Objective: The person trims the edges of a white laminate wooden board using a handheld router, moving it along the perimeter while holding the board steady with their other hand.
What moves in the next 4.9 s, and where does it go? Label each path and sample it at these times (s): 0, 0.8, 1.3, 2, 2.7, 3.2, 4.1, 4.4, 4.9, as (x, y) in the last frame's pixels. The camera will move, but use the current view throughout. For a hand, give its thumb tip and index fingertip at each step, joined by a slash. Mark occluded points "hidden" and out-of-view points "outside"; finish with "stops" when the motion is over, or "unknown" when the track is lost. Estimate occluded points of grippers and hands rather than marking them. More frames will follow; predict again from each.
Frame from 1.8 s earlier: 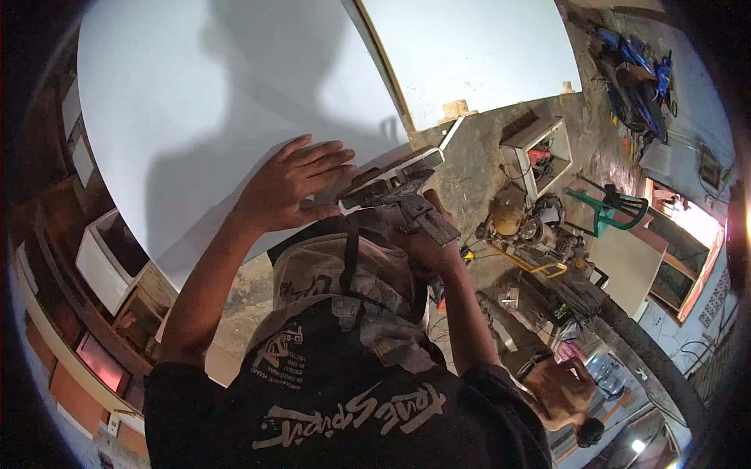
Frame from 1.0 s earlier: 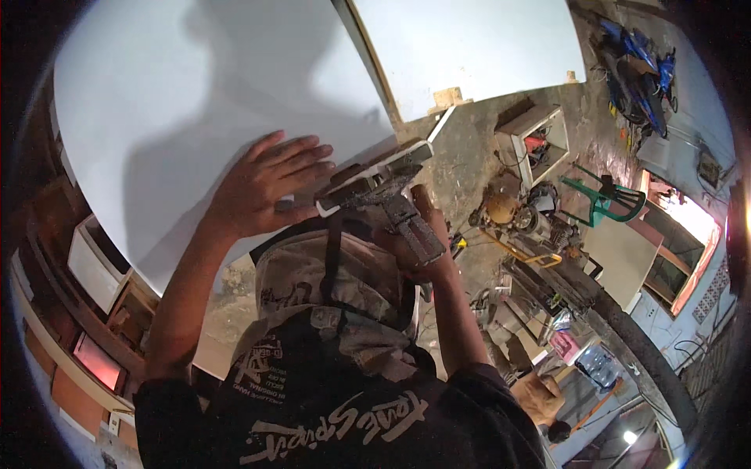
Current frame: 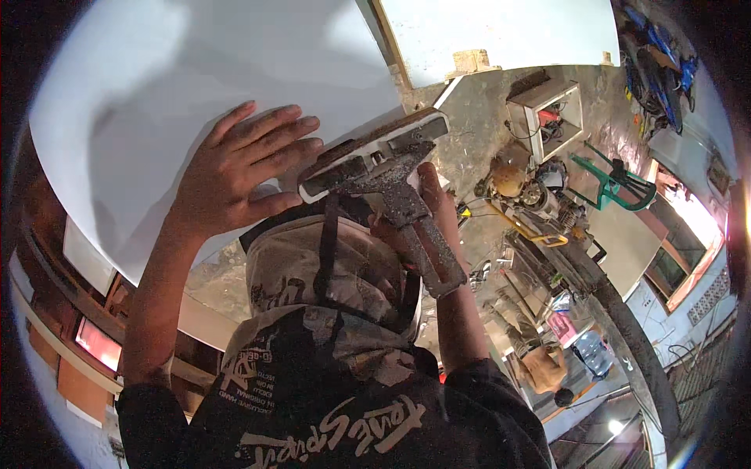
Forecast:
handheld trim router with metal edge guide: (394, 191) (408, 189) (425, 174) (446, 176) (448, 253) (417, 238) (401, 275) (414, 291) (433, 272)
left hand: (298, 200)/(311, 143) (303, 198)/(319, 154) (268, 163)/(293, 116) (148, 265)/(107, 240) (180, 284)/(170, 277) (193, 277)/(192, 277) (350, 406)/(359, 370) outside outside
right hand: (379, 204)/(410, 180) (392, 212)/(412, 171) (393, 222)/(402, 190) (413, 219)/(430, 191) (417, 266)/(418, 253) (392, 253)/(410, 224) (389, 284)/(396, 276) (405, 293)/(407, 286) (415, 279)/(422, 274)

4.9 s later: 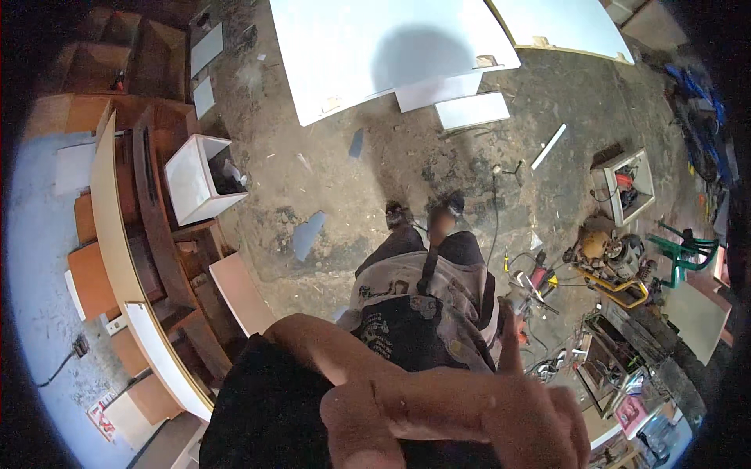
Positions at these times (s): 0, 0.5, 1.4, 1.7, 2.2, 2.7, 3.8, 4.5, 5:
handheld trim router with metal edge guide: (523, 301) (521, 305) (520, 284) (520, 290) (519, 295) (516, 294) (517, 274) (424, 210) (354, 166)
left hand: (402, 466)/outside (426, 339)/(458, 313) outside outside (245, 448)/outside unknown
right hand: (505, 304)/(511, 306) (499, 304)/(504, 300) (503, 286)/(502, 285) (502, 290)/(504, 287) (498, 295)/(506, 295) (499, 295)/(498, 292) (505, 276)/(508, 271) (399, 229)/(413, 206) (349, 175)/(377, 159)

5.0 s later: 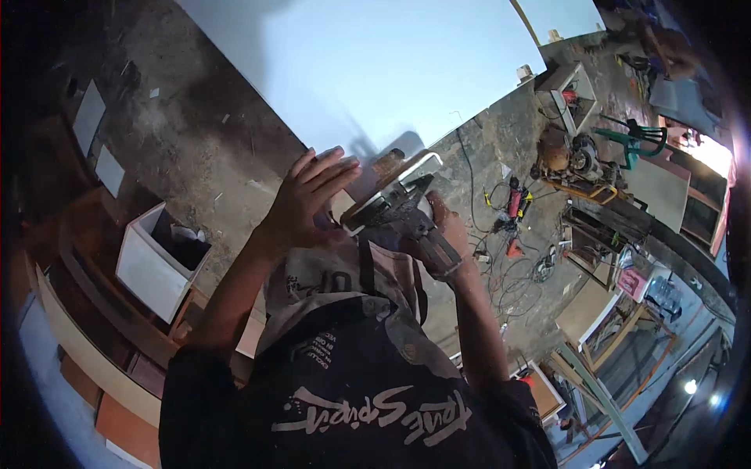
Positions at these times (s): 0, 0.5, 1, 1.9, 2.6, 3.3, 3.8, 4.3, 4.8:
handheld trim router with metal edge guide: (405, 213) (393, 202) (393, 198) (398, 191) (398, 188) (403, 189) (425, 172) stops
left hand: (356, 238)/(358, 169) (348, 225)/(354, 175) (351, 223)/(359, 176) (354, 218)/(361, 173) (353, 219)/(363, 174) (357, 219)/(366, 172) (370, 206)/(382, 166) (380, 206)/(392, 160) (377, 204)/(396, 158)
right hand: (409, 228)/(425, 197) (392, 232)/(417, 197) (392, 221)/(415, 193) (392, 222)/(411, 185) (392, 218)/(411, 177) (394, 219)/(403, 188) (418, 202)/(422, 183) (405, 203)/(410, 190) (407, 201)/(414, 184)

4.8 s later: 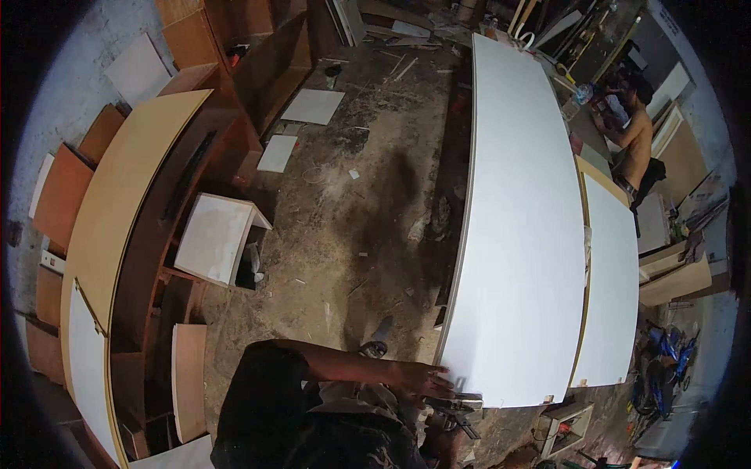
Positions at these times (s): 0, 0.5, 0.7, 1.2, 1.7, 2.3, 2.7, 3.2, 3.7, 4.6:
handheld trim router with metal edge guide: (451, 415) (451, 414) (454, 419) (443, 415) (434, 418) (417, 462) (405, 461) (407, 453) (435, 417) (431, 415)
left hand: (428, 409)/(456, 396) (420, 414)/(453, 400) (424, 409)/(456, 401) (419, 409)/(452, 399) (417, 412)/(454, 392) (423, 402)/(450, 384) (421, 413)/(441, 401) (415, 403)/(442, 384) (415, 409)/(451, 380) (414, 402)/(439, 387)
right hand: (429, 421)/(441, 416) (430, 421)/(439, 418) (428, 431)/(436, 424) (421, 427)/(443, 412) (416, 429)/(446, 417) (397, 456)/(406, 453) (388, 459)/(399, 456) (395, 452)/(411, 447) (423, 434)/(450, 422) (421, 423)/(442, 420)

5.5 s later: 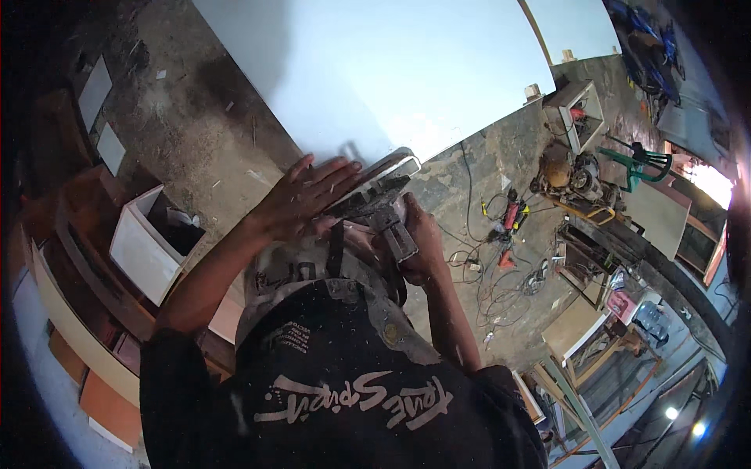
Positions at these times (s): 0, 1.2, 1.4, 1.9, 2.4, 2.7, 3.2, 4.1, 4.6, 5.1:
handheld trim router with metal edge guide: (379, 208) (398, 197) (403, 193) (413, 187) (414, 186) (415, 186) (422, 227) (401, 271) (378, 275) (398, 276)
left hand: (339, 222)/(355, 175) (352, 206)/(371, 163) (361, 206)/(377, 160) (370, 199)/(385, 155) (374, 201)/(387, 156) (372, 200)/(386, 155) (375, 196)/(382, 139) (348, 220)/(349, 164) (372, 209)/(376, 167) (341, 187)/(349, 165)
right hand: (379, 232)/(400, 196) (394, 222)/(414, 187) (399, 221)/(423, 184) (407, 212)/(429, 179) (405, 219)/(419, 180) (413, 212)/(428, 182) (416, 239)/(429, 216) (384, 277)/(389, 270) (365, 278)/(371, 271) (383, 278)/(388, 271)

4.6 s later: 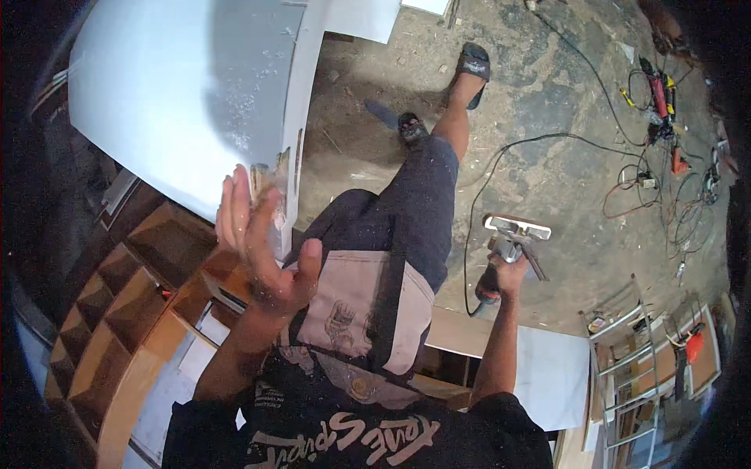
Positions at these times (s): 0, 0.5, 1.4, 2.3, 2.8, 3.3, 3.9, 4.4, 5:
handheld trim router with metal edge guide: (510, 247) (531, 245) (466, 211) (428, 193) (431, 189) (449, 175) (467, 209) (541, 257) (524, 257)
left hand: (313, 239)/(272, 189) (317, 205)/(305, 176) (311, 264)/(291, 181) (317, 255)/(315, 199) (325, 244)/(314, 196) (325, 240)/(314, 193) (306, 251)/(304, 201) (300, 245)/(301, 218) (301, 225)/(284, 191)
right hand: (492, 257)/(501, 244) (509, 255)/(518, 240) (479, 220)/(473, 174) (404, 221)/(437, 146) (411, 212)/(431, 146) (430, 198)/(445, 133) (438, 223)/(462, 164) (510, 283)/(532, 255) (498, 275)/(508, 263)

